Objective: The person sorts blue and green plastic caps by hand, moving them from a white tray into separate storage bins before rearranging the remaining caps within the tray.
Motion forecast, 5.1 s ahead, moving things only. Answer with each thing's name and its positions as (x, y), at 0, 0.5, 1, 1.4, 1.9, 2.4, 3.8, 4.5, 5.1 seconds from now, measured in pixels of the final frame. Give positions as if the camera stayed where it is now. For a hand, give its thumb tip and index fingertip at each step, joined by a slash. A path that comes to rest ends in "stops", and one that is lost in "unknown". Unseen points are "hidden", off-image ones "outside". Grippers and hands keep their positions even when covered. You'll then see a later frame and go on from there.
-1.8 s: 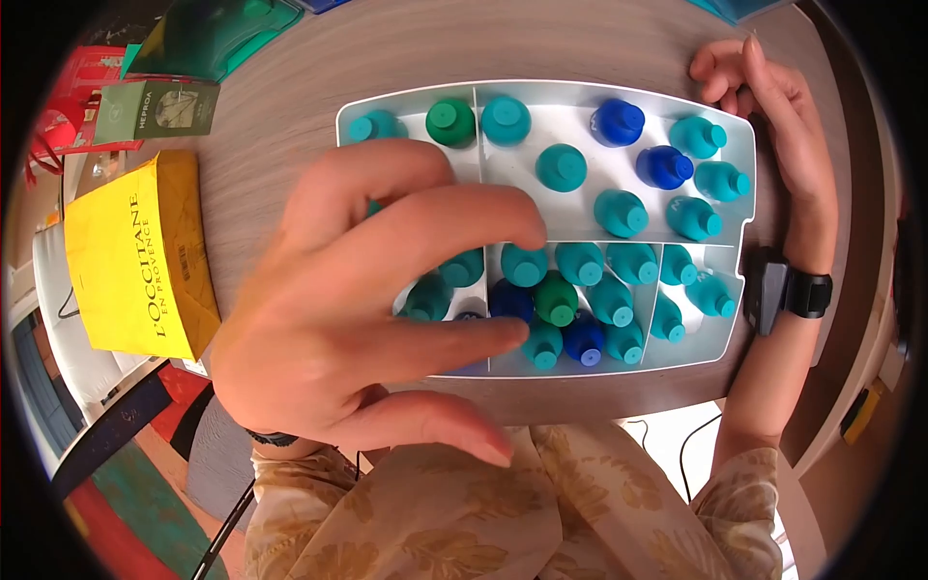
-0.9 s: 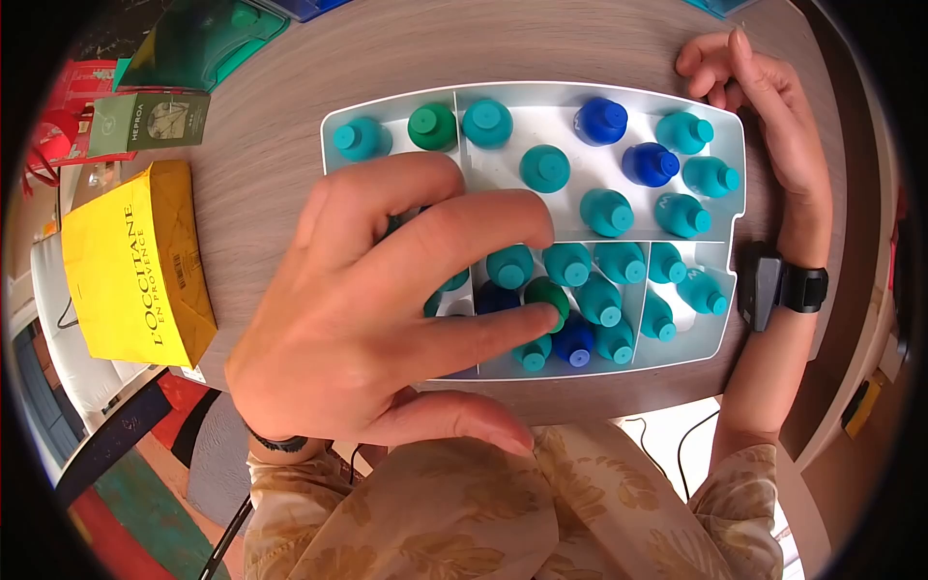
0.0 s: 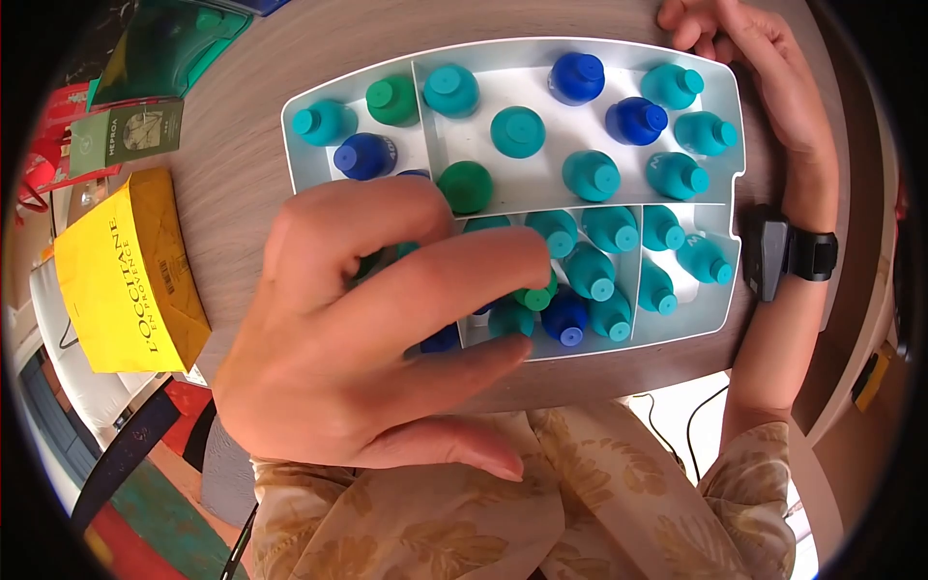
left hand: (482, 461)/(497, 348) (400, 491)/(462, 344) (483, 486)/(498, 321) (536, 460)/(549, 339) (568, 486)/(585, 349) unknown
right hand: outside/(676, 32) outside/(677, 38) outside/(678, 37) outside/(681, 42) outside/(677, 34) outside/(674, 30) outside/(680, 38) outside/(685, 49) (741, 52)/(703, 51)

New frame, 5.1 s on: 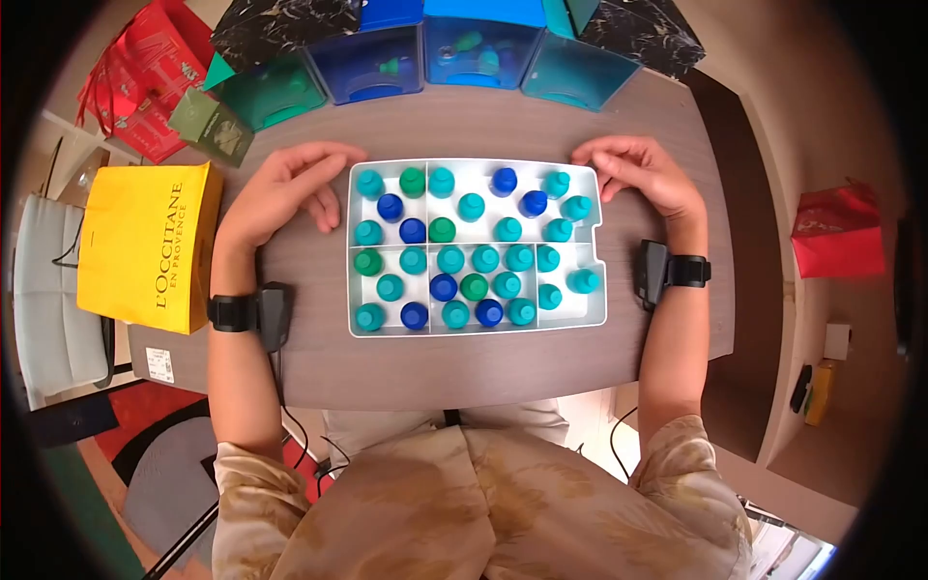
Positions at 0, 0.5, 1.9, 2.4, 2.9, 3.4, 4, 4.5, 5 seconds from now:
teal plastic cap: (555, 183) (555, 183) (555, 183) (555, 183) (555, 183) (559, 187) (576, 125) (598, 135) (621, 152)
left hand: (340, 153)/(359, 162) (346, 181)/(360, 170) (348, 179)/(361, 171) (348, 179)/(361, 170) (347, 179)/(362, 167) (345, 173)/(364, 169) stops
right hand: (594, 156)/(579, 162) (592, 177)/(577, 168) (563, 174)/(560, 169) (558, 179)/(553, 173) (568, 170)/(554, 166) (562, 191)/(557, 174) (593, 126)/(588, 119) (627, 101)/(624, 147) (623, 110)/(625, 112)

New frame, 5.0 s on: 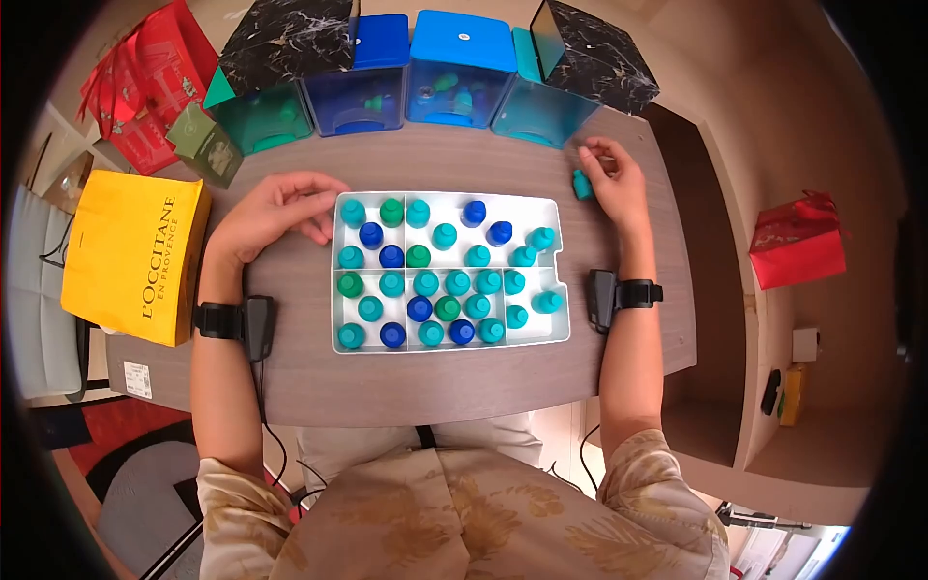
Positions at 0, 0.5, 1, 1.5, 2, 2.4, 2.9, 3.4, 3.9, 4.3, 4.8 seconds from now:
teal plastic cap: (581, 184) (571, 203) (552, 168) (550, 172) (535, 173) (542, 173) (522, 186) (498, 183) (494, 184) (521, 173) (521, 173)
right hand: (584, 146)/(586, 148) (564, 213)/(566, 194) (552, 171)/(551, 157) (563, 166)/(560, 158) (553, 178)/(546, 169) (557, 170)/(549, 160) (543, 186)/(536, 168) (525, 193)/(519, 177) (515, 190)/(508, 173) (561, 138)/(565, 182) (593, 133)/(588, 172)

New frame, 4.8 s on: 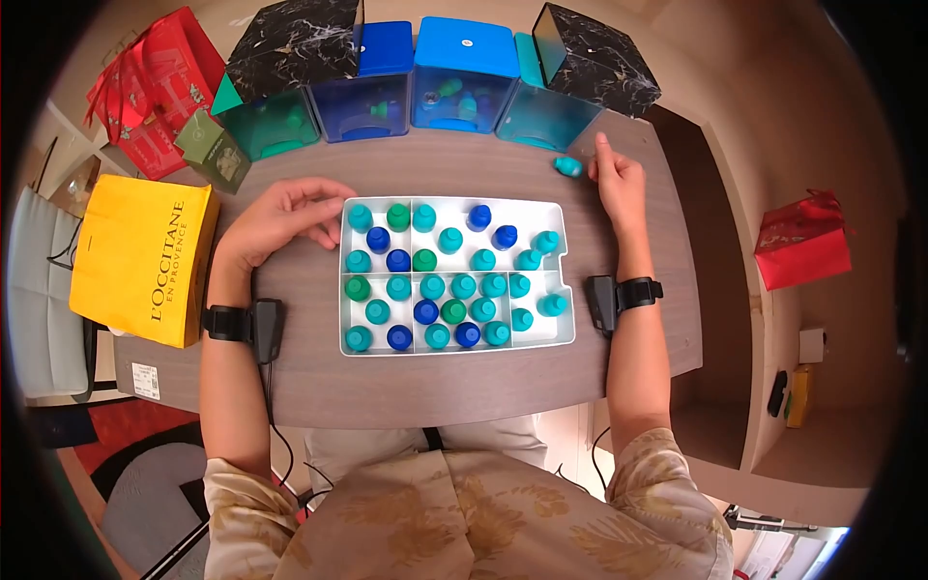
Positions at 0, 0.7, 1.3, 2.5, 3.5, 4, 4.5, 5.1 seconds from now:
teal plastic cap: (568, 167) (577, 184) (541, 175) (574, 186) (574, 186) (574, 186) (574, 186) (565, 173)
right hand: (596, 136)/(592, 175) (586, 174)/(590, 159) (548, 184)/(547, 168) (598, 137)/(594, 188) (643, 147)/(627, 164) (636, 146)/(621, 163) (620, 149)/(612, 159) (565, 180)/(561, 170)

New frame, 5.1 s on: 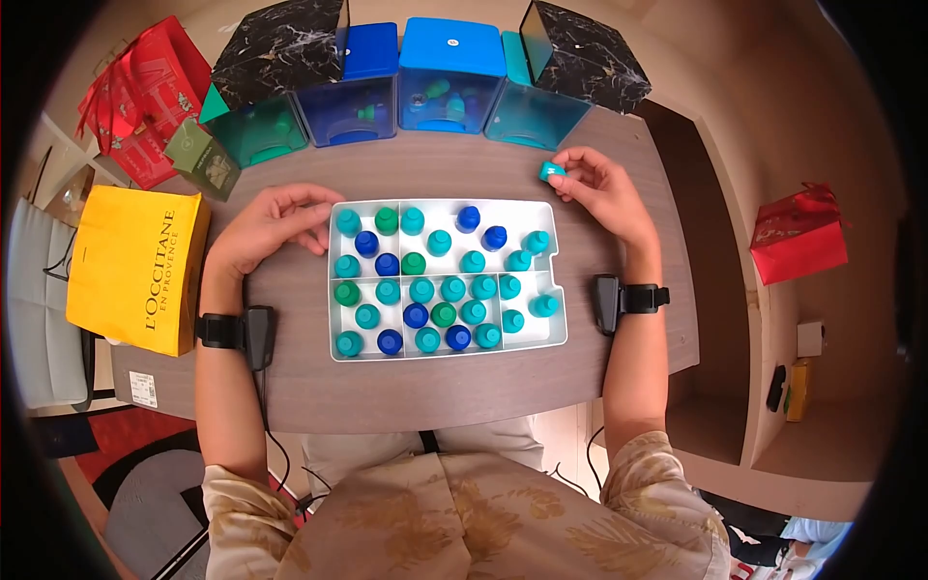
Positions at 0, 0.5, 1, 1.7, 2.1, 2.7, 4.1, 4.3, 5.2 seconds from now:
teal plastic cap: (552, 173) (539, 168) (540, 176) (496, 148) (496, 148) (496, 148) (517, 219) stops
right hand: (554, 179)/(551, 169) (556, 172)/(549, 161) (565, 150)/(564, 175) (608, 133)/(601, 183) (605, 132)/(600, 184) (584, 138)/(583, 164) (532, 219)/(527, 203) (560, 261)/(559, 245) (568, 340)/(574, 321)

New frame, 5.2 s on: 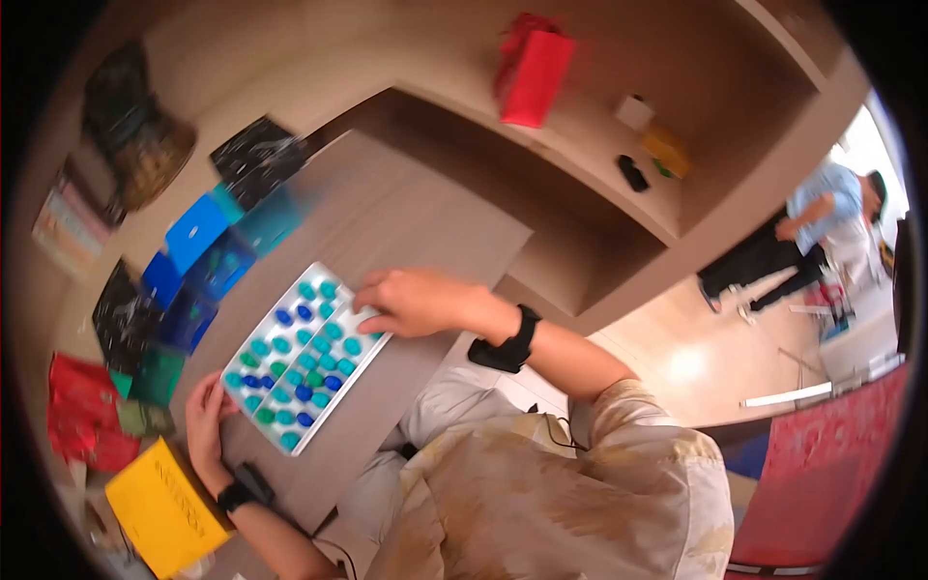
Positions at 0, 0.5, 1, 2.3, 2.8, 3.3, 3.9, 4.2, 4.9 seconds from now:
teal plastic cap: (328, 289) (328, 289) (328, 289) (328, 289) (328, 289) (328, 289) (328, 289) (326, 289) (336, 330)
teal plastic cap: (330, 329) (330, 329) (330, 329) (330, 329) (328, 329) (345, 352) stops
left hand: (218, 383)/(224, 375) (221, 385)/(222, 377) (211, 375)/(222, 370) (192, 346)/(219, 354) stops
right hand: (364, 328)/(366, 313) (415, 284)/(417, 286) (409, 281)/(415, 281) (346, 325)/(339, 312) (330, 334)/(322, 320) (341, 346)/(337, 334) (321, 286)/(318, 276) (318, 290)/(315, 278) (328, 333)/(320, 325)

